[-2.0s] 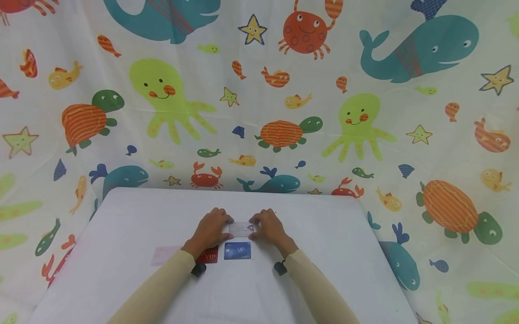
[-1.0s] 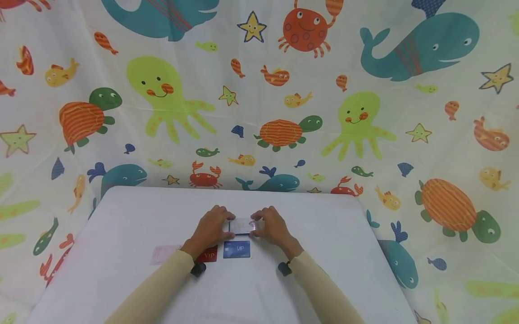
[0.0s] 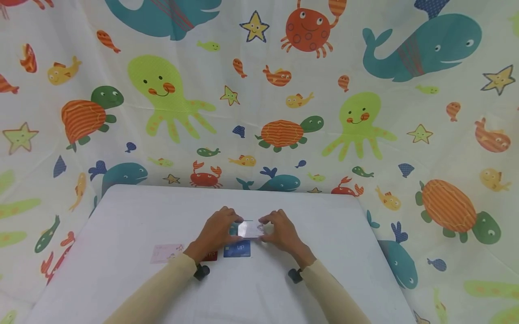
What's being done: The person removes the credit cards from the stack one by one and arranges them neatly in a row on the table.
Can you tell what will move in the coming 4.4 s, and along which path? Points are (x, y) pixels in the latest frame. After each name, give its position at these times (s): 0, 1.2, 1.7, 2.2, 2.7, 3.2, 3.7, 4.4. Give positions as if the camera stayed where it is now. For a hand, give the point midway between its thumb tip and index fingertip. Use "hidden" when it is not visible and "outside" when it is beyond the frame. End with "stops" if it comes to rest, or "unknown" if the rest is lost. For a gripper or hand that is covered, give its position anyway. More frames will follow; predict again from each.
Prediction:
pale lavender card: (251, 229) (262, 239) (264, 243) (267, 245) stops
left hand: (239, 230) (250, 241) (253, 244) (255, 248) (255, 247) (254, 247) (251, 243) (240, 234)
right hand: (254, 230) (265, 242) (268, 245) (269, 248) (269, 247) (268, 246) (264, 240) (255, 231)

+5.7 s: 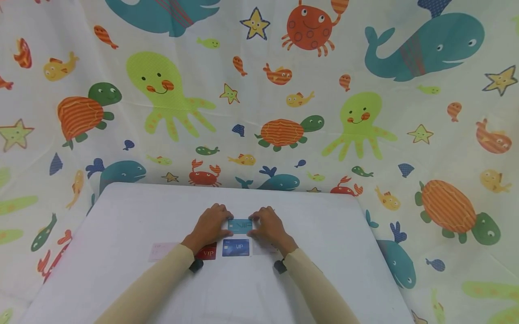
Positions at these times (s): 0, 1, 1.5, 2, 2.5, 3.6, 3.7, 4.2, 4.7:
teal card: (240, 226) (240, 226) (240, 224) (244, 223) (250, 226) (267, 232) (269, 233) (277, 235) (284, 239)
left hand: (229, 227) (228, 226) (229, 226) (233, 226) (240, 227) (256, 233) (258, 234) (265, 236) (273, 240)
right hand: (243, 226) (243, 225) (243, 225) (247, 225) (255, 227) (271, 233) (272, 234) (280, 238) (287, 241)

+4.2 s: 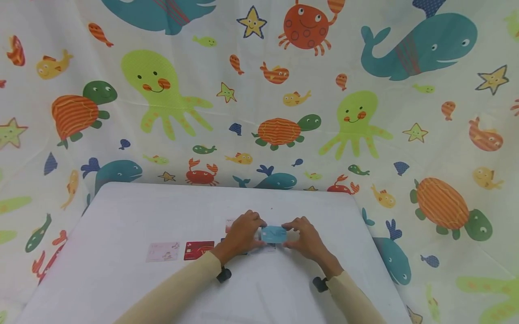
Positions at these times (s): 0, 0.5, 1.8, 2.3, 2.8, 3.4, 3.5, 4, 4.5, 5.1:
teal card: (274, 234) (281, 238) (290, 242) stops
left hand: (263, 235) (270, 238) (281, 244) (280, 243) (270, 237) (253, 231) (250, 230) (235, 226) (228, 224) (228, 226)
right hand: (277, 236) (284, 239) (294, 244) (292, 241) (280, 230) (265, 225) (263, 225) (251, 223) (242, 224) (240, 225)

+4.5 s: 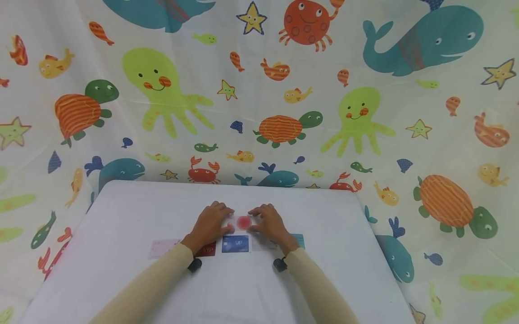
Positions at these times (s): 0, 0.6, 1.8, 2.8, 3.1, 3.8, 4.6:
white card with red circle: (240, 222) (240, 222) (241, 219) (256, 220) (262, 223) (274, 228) (288, 232)
left hand: (229, 222) (230, 223) (230, 221) (246, 221) (252, 224) (264, 228) (279, 233)
right hand: (243, 221) (242, 222) (242, 220) (257, 221) (262, 223) (274, 229) (289, 234)

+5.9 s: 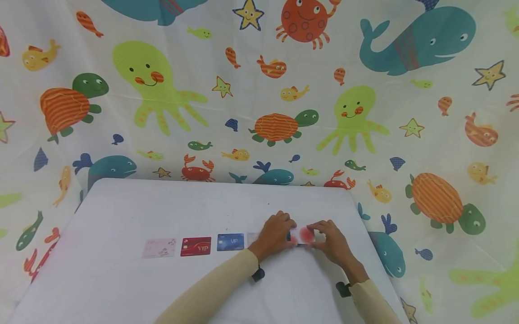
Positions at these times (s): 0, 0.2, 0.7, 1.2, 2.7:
white card with red circle: (302, 235) (304, 236) (309, 237) (312, 237) (314, 236)
left hand: (293, 235) (295, 235) (299, 237) (304, 237) (305, 237)
right hand: (303, 237) (305, 237) (310, 238) stops

